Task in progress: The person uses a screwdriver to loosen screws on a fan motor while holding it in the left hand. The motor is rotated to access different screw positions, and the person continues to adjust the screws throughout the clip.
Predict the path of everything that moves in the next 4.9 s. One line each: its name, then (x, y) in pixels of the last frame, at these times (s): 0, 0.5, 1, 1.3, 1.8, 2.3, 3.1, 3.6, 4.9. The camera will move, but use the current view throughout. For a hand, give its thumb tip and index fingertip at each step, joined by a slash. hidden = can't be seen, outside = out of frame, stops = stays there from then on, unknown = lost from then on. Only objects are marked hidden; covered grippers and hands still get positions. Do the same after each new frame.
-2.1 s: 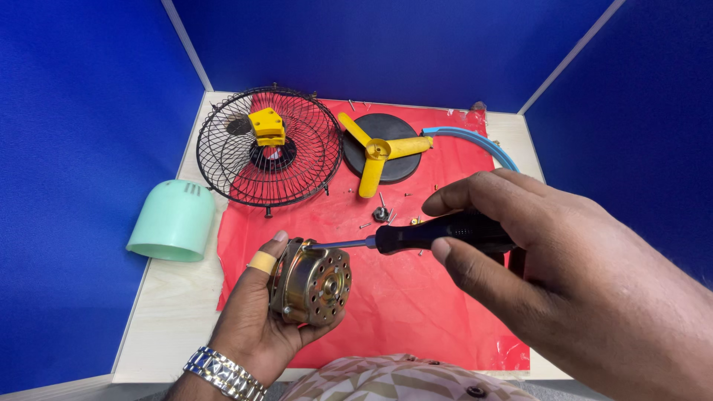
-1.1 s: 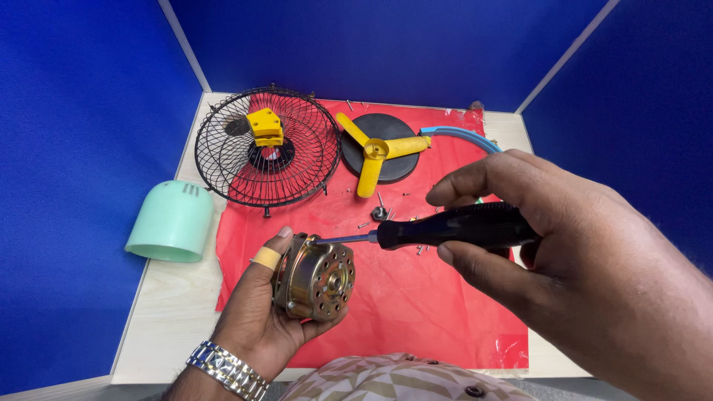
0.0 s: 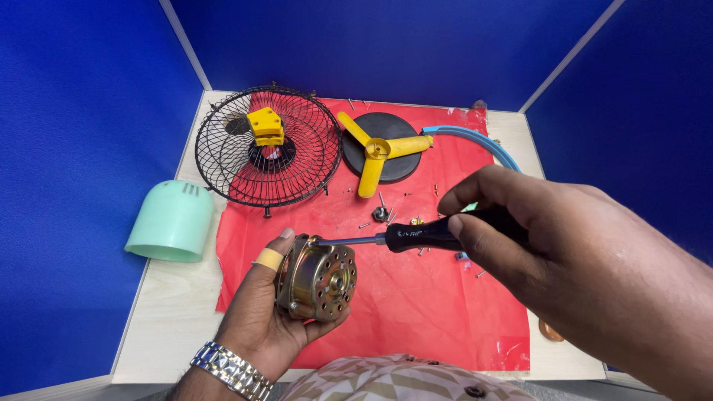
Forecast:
round brass-colored fan motor: (315, 280) (313, 282) (316, 279) (315, 278) (314, 277) (312, 276) (310, 275) (318, 272) (308, 261)
left hand: (283, 232)/(313, 249) (281, 235)/(307, 249) (286, 233)/(312, 250) (285, 233)/(312, 248) (281, 231)/(307, 245) (280, 235)/(307, 245) (279, 230)/(304, 244) (288, 230)/(314, 243) (274, 211)/(302, 229)
right hand: (461, 235)/(461, 226) (462, 225)/(471, 243) (450, 240)/(458, 218) (435, 236)/(430, 207) (471, 217)/(471, 225) (462, 216)/(468, 232) (444, 232)/(454, 232) (464, 214)/(463, 217) (450, 257)/(456, 212)

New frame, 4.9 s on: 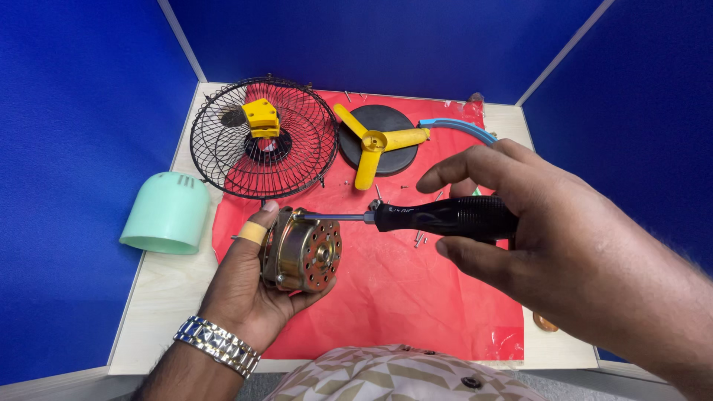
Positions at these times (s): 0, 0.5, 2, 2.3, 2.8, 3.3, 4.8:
round brass-colored fan motor: (302, 252) (301, 252) (286, 238) (293, 241) (302, 252) stops
black-handled screwdriver: (410, 217) (413, 225) (409, 237) (405, 227) (406, 241) (412, 235) (405, 242)
left hand: (266, 201)/(295, 219) (267, 199)/(297, 217) (281, 131)/(296, 157) (271, 183)/(291, 205) (275, 197)/(296, 219) (279, 197)/(300, 221) (272, 199)/(294, 222)
right hand: (444, 245)/(451, 200) (445, 247)/(447, 211) (447, 250)/(449, 254) (428, 252)/(431, 218) (420, 266)/(415, 227) (428, 257)/(437, 233) (417, 262)/(415, 227)

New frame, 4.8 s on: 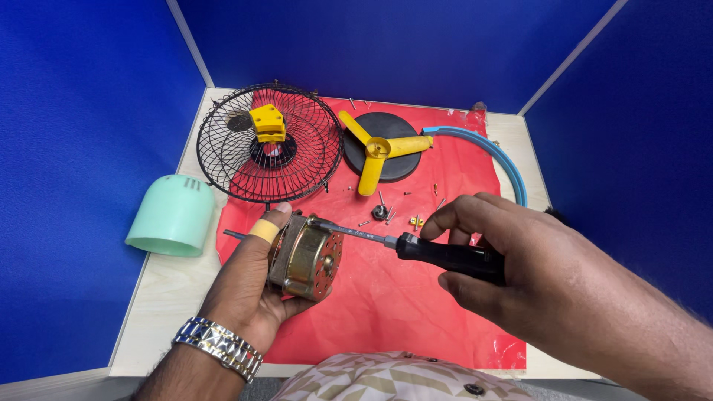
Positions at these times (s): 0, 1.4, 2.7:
right hand: (424, 268)/(423, 233) (452, 275)/(445, 266) (430, 279)/(434, 241)

